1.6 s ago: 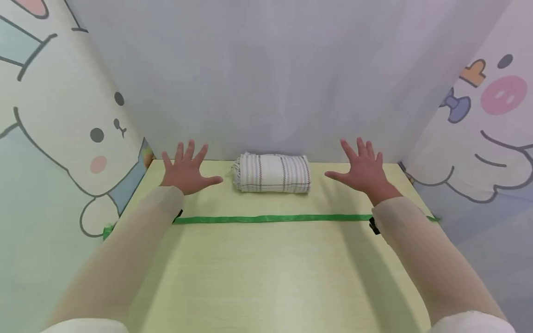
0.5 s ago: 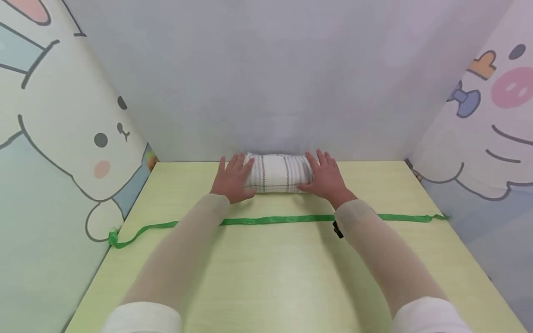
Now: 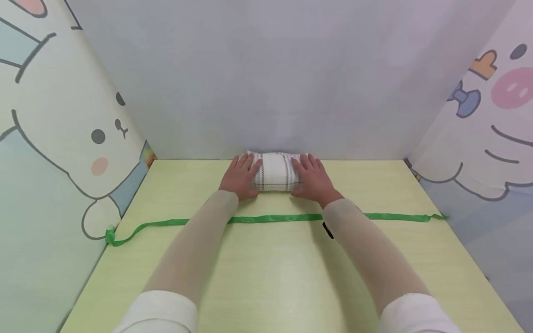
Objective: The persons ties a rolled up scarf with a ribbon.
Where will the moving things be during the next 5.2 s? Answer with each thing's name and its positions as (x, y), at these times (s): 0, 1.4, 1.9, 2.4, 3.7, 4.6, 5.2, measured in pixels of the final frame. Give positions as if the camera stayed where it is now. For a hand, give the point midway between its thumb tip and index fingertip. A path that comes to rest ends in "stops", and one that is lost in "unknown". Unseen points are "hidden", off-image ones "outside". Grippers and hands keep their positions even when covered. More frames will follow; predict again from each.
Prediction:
rolled striped white scarf: (276, 172) (274, 173) (275, 169) (274, 163) (270, 157) (262, 176) (264, 184)
left hand: (259, 175) (257, 173) (255, 167) (253, 163) (239, 157) (232, 169) (234, 174)
right hand: (293, 176) (290, 173) (290, 170) (290, 165) (282, 169) (284, 190) (284, 202)

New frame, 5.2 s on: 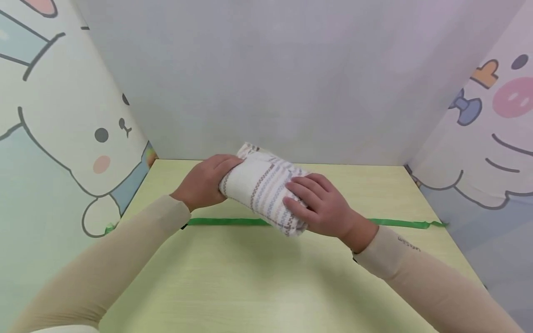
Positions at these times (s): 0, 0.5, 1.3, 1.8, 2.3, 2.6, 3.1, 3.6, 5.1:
rolled striped white scarf: (266, 188) (263, 186) (261, 184) (264, 189) (272, 198) (275, 201) (272, 207) (276, 216) (274, 217)
left hand: (235, 177) (228, 172) (238, 174) (235, 164) (250, 162) (256, 167) (258, 172) (265, 176) (263, 177)
right hand: (286, 206) (281, 202) (281, 204) (279, 213) (275, 222) (277, 224) (281, 235) (277, 250) (271, 253)

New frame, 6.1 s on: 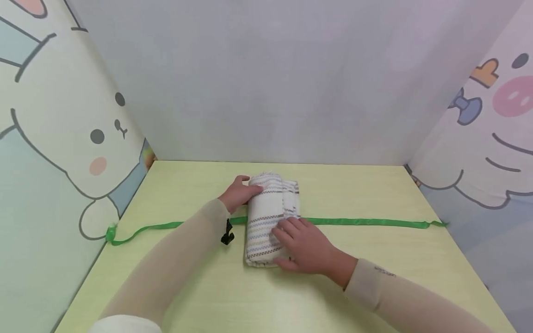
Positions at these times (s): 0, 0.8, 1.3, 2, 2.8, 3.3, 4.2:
green ribbon: (313, 221) (313, 221) (313, 221) (313, 221) (241, 219) (242, 216) (245, 206)
left hand: (255, 183) (244, 191) (242, 199) (242, 214) (238, 224) (241, 217) (243, 209)
right hand: (273, 248) (302, 206) (306, 210) (304, 220) (301, 224) (301, 219) (305, 206)

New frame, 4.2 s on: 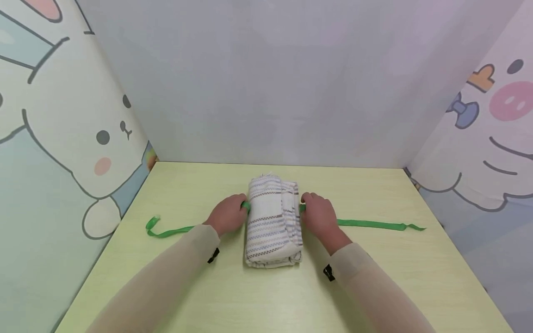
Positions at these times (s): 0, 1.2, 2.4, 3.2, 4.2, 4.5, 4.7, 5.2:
green ribbon: (247, 206) (248, 203) (239, 197) (246, 204) (254, 198) (255, 194) (254, 188) (260, 186)
left hand: (244, 210) (247, 216) (248, 194) (240, 191) (248, 183) (254, 184) (257, 182) (266, 181)
right hand: (305, 207) (300, 219) (298, 201) (306, 193) (293, 194) (290, 192) (287, 191) (278, 191)

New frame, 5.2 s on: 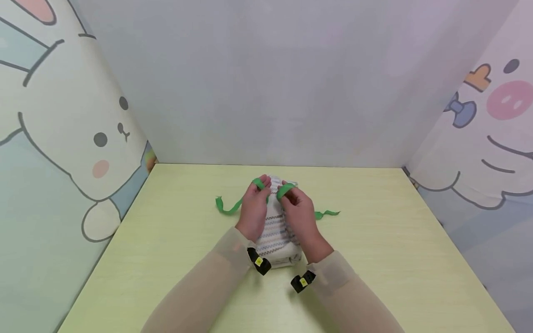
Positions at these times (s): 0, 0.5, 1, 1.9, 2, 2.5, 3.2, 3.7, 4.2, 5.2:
green ribbon: (261, 186) (275, 189) (275, 188) (276, 187) (276, 188) (276, 192) (273, 198) (272, 199) stops
left hand: (267, 182) (278, 184) (279, 186) (278, 189) (275, 187) (267, 189) (248, 191) (233, 187) (220, 189) (191, 193)
right hand: (279, 191) (276, 196) (273, 197) (279, 194) (282, 194) (290, 192) (302, 192) (309, 191) (315, 192) (336, 196)

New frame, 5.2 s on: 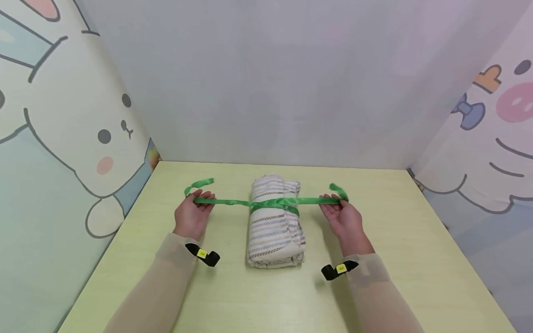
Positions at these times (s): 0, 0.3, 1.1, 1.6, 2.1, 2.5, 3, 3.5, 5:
left hand: (194, 192) (186, 197) (168, 209) (180, 193) (239, 185) (264, 197) (267, 210) (268, 206) (243, 213)
right hand: (341, 197) (349, 200) (354, 209) (323, 198) (297, 198) (287, 197) (281, 205) (283, 206) (307, 209)

